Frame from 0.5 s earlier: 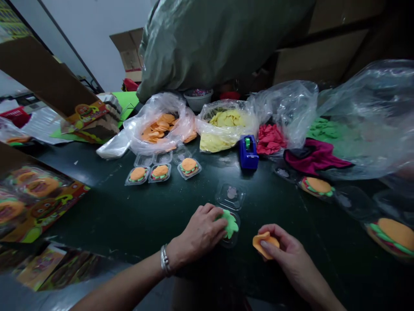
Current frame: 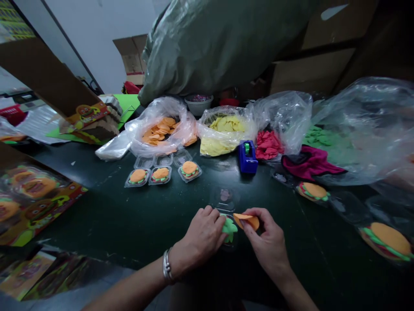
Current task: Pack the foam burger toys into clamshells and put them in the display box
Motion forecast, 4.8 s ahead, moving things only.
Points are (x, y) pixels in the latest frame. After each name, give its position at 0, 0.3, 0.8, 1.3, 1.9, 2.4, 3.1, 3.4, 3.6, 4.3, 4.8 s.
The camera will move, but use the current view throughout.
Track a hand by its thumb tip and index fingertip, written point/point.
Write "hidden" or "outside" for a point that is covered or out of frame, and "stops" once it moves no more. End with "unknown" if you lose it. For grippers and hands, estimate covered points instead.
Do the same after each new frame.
orange foam top bun: (246, 221) (219, 225) (224, 230) (225, 229) (223, 231) (222, 228) (221, 235) stops
clear plastic clamshell with burger layers: (226, 229) (226, 229) (224, 228) (224, 229) (221, 233) (221, 234) stops
green foam lettuce slice: (228, 227) (218, 235) (230, 225) (231, 230) (223, 241) (221, 241) (219, 242) (218, 242) (220, 241) stops
left hand: (226, 233)/(226, 225) (209, 225)/(213, 220) (222, 228)/(220, 226) (222, 226)/(226, 219) (217, 223)/(222, 219) (220, 237)/(227, 233) (219, 233)/(220, 234) (218, 198)/(218, 185) (218, 203)/(225, 200) (219, 249)/(228, 235) (224, 250)/(226, 233)
right hand: (243, 219)/(244, 214) (237, 234)/(223, 223) (236, 233)/(236, 232) (238, 236)/(238, 230) (235, 239)/(228, 228) (233, 253)/(221, 239) (232, 252)/(221, 239) (231, 251)/(221, 245) (230, 248)/(230, 236) (231, 247)/(229, 221) (232, 247)/(225, 231)

